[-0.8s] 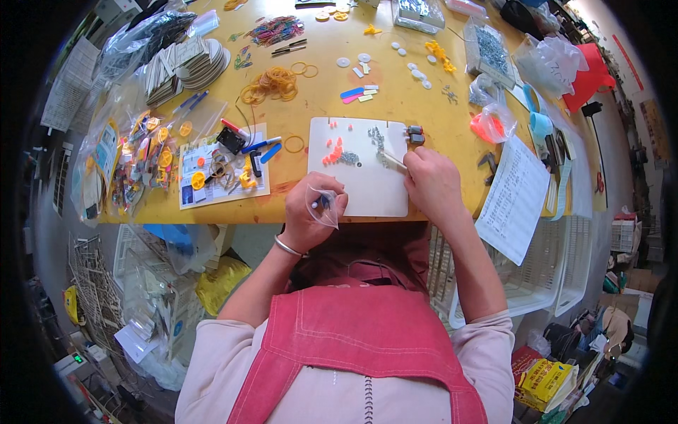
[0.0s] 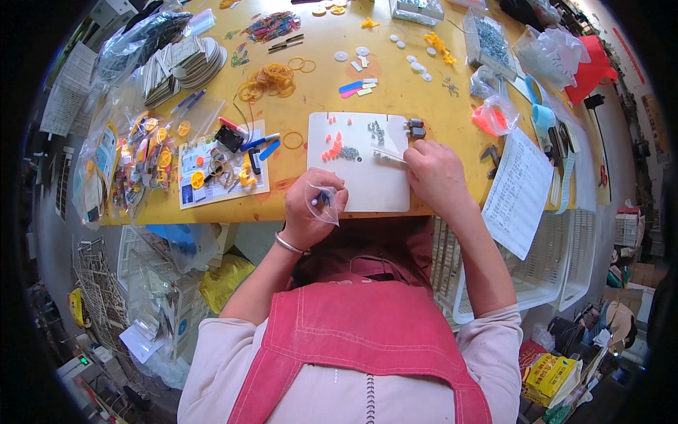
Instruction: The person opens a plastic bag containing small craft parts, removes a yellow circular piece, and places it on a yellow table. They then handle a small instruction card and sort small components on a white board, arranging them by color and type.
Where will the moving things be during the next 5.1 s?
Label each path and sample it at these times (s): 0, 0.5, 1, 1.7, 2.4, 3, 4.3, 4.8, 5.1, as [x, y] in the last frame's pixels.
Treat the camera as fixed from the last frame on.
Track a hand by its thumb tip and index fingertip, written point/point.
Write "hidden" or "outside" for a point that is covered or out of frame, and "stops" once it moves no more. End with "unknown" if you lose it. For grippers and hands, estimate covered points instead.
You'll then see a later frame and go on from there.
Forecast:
flat white scraper card: [390, 155] [390, 157] [388, 157] [384, 169] [396, 145] [393, 146] [381, 153] [379, 158] [379, 171]
small bunch of silver screws: [378, 157] [379, 158] hidden hidden [379, 179] stops
right hand: [415, 163]/[415, 166] [417, 163]/[417, 166] [414, 169]/[414, 171] [410, 180]/[411, 180] [421, 156]/[420, 158] [419, 154]/[419, 155] [408, 162]/[408, 165] [407, 170]/[408, 171] [406, 179]/[406, 179]

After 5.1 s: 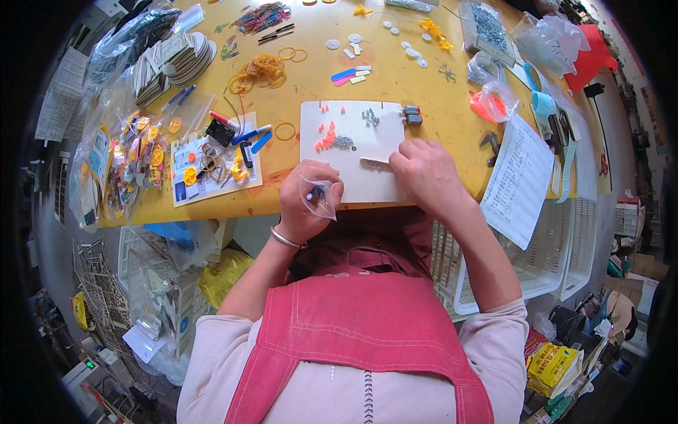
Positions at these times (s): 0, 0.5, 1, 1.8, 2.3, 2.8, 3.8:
flat white scraper card: [375, 160] [390, 128] [390, 134] [388, 136] [390, 138] [390, 140] [389, 134]
right hand: [403, 168]/[403, 168] [417, 140]/[415, 141] [415, 140]/[414, 142] [412, 141]/[412, 141] [415, 144]/[414, 145] [416, 147]/[415, 148] [412, 143]/[414, 145]

